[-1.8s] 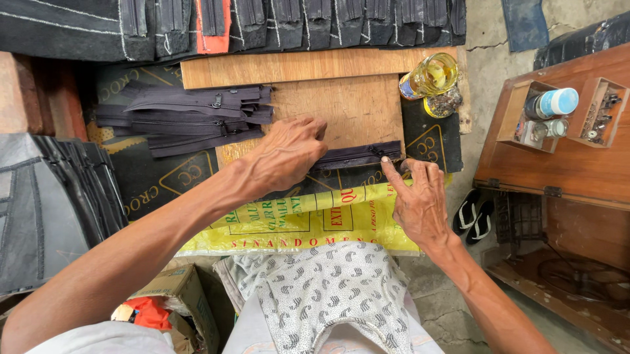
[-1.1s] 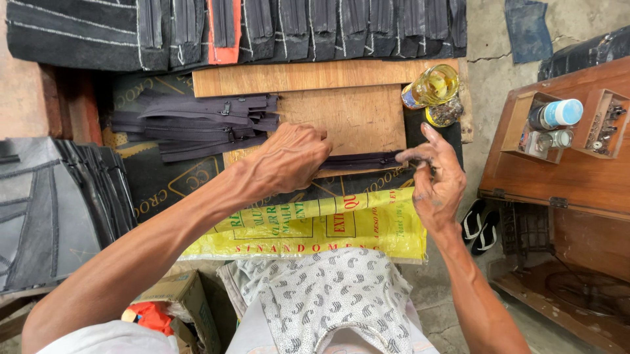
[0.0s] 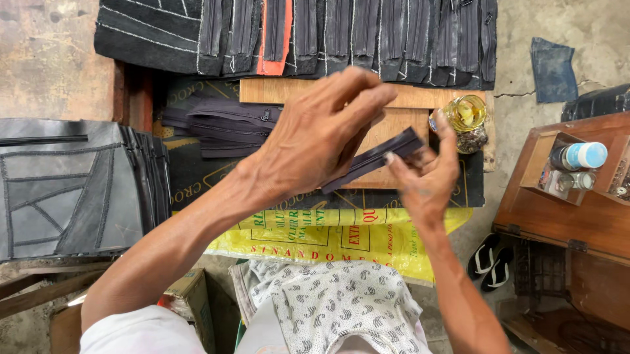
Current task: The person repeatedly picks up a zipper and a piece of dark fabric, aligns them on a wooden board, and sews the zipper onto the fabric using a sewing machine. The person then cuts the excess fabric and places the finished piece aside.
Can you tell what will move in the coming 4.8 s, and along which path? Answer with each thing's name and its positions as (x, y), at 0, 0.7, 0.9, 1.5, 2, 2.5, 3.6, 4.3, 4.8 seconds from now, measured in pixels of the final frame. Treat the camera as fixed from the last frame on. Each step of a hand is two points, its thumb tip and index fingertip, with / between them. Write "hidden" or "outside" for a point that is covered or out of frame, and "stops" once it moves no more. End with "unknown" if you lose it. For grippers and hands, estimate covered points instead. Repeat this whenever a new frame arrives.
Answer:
dark zipper: (372, 159) (386, 174) (383, 176) stops
left hand: (369, 121)/(386, 95) (340, 180)/(340, 174) (342, 182)/(344, 173) (337, 183)/(372, 183) (335, 188)/(371, 187) stops
right hand: (390, 155)/(438, 110) (407, 175)/(446, 148) (420, 179)/(461, 151) (420, 182)/(453, 156) (421, 185)/(451, 158) (418, 189)/(449, 165) (485, 150)/(467, 124) (493, 153)/(482, 127) (456, 210)/(454, 180)

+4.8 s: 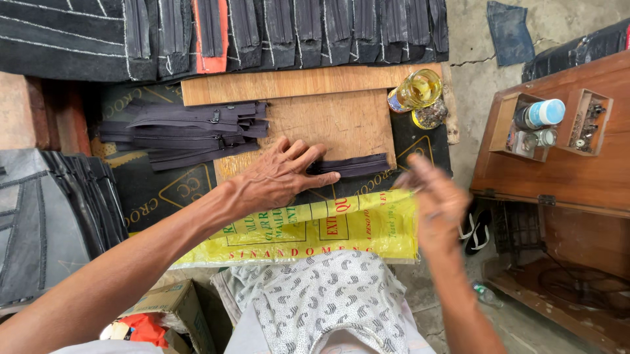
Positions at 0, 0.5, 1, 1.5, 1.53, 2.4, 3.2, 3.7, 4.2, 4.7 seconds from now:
left hand: (301, 183)/(340, 177) (303, 177)/(345, 155) (295, 178)/(335, 138) (287, 171)/(321, 121) (285, 169)/(320, 119) (282, 154)/(318, 105) (287, 159)/(317, 111) (287, 162)/(318, 118) (314, 169)/(320, 166) (313, 174)/(311, 169)
right hand: (423, 189)/(417, 159) (370, 215)/(390, 166) (352, 227)/(354, 167) (335, 229)/(325, 175) (335, 230)/(324, 175) (327, 227)/(318, 171) (321, 221)/(306, 168) (317, 231)/(301, 180) (398, 196)/(387, 157) (407, 202)/(390, 167)

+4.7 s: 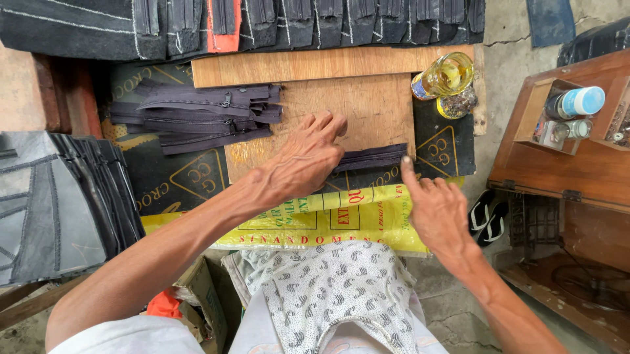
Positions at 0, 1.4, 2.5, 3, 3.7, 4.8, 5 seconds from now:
dark zipper: (362, 158) (358, 172) outside outside outside hidden hidden
left hand: (327, 168)/(326, 162) (279, 168)/(283, 146) (317, 143)/(319, 129) unknown
right hand: (423, 200)/(408, 163) (339, 178)/(321, 116) outside outside outside unknown

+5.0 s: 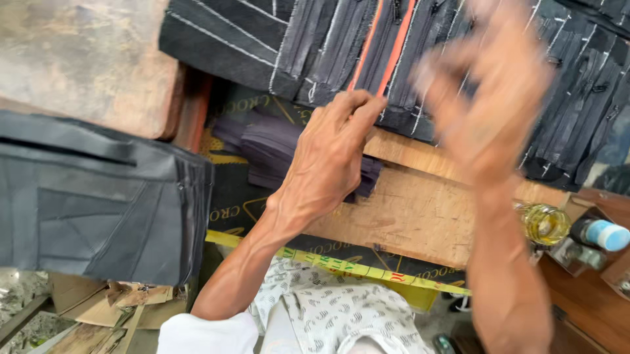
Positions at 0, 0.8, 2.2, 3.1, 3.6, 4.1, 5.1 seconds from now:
dark zipper: hidden (324, 175) (429, 239) (460, 255) (442, 250) (437, 252) (437, 254)
left hand: (356, 137)/(382, 102) (328, 175)/(335, 169) (440, 240)/(425, 246) (461, 255)/(449, 252) (435, 248)/(425, 244) (411, 249)/(403, 240) (403, 246)/(391, 244)
right hand: (450, 84)/(494, 21) (352, 197)/(386, 148) (530, 267)/(568, 254) (477, 281)/(513, 271) (460, 261)/(514, 258) (459, 262)/(505, 260) (454, 261)/(502, 259)

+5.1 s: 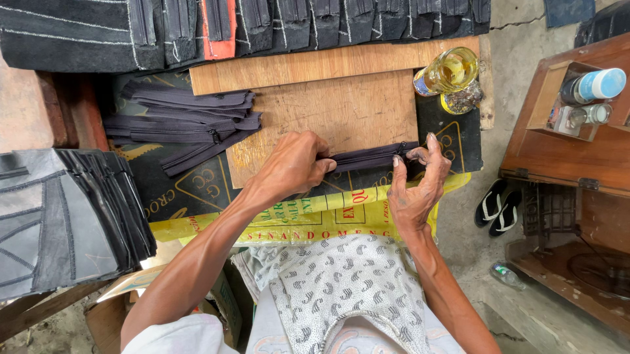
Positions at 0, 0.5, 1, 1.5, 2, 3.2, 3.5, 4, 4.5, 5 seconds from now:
left hand: (330, 163)/(320, 166) (331, 162)/(316, 164) (333, 166)/(335, 157) (321, 159)/(337, 155) (324, 164)/(364, 129) (325, 165)/(362, 129) (324, 166)/(360, 130) (323, 155)/(362, 127) (327, 163)/(364, 126) (328, 149)/(362, 126)
right hand: (395, 160)/(432, 134) (374, 163)/(430, 130) (401, 161)/(437, 135) (407, 159)/(438, 134) (449, 144)/(472, 118) (496, 113)/(469, 102) (495, 178)/(491, 153) (403, 210)/(419, 155) (387, 217)/(389, 159) (355, 221)/(338, 167)

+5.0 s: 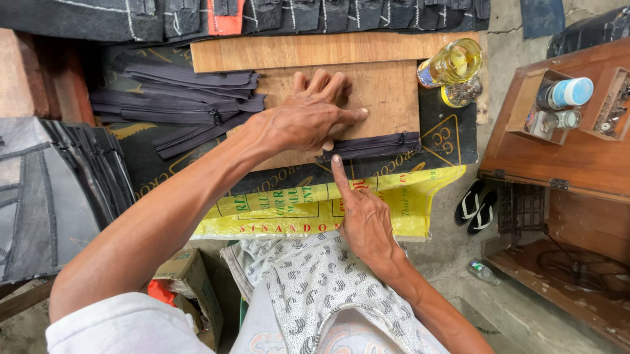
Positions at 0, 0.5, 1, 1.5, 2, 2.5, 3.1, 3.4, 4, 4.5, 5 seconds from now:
right hand: (352, 214)/(339, 158) (344, 213)/(330, 156) (359, 203)/(339, 170) (498, 93)/(475, 79) (435, 160)/(420, 142) (428, 172)/(415, 151) (428, 180)/(415, 149) (426, 181)/(413, 152) (487, 146)/(481, 127) (496, 89)/(468, 85) (568, 86)/(555, 85)

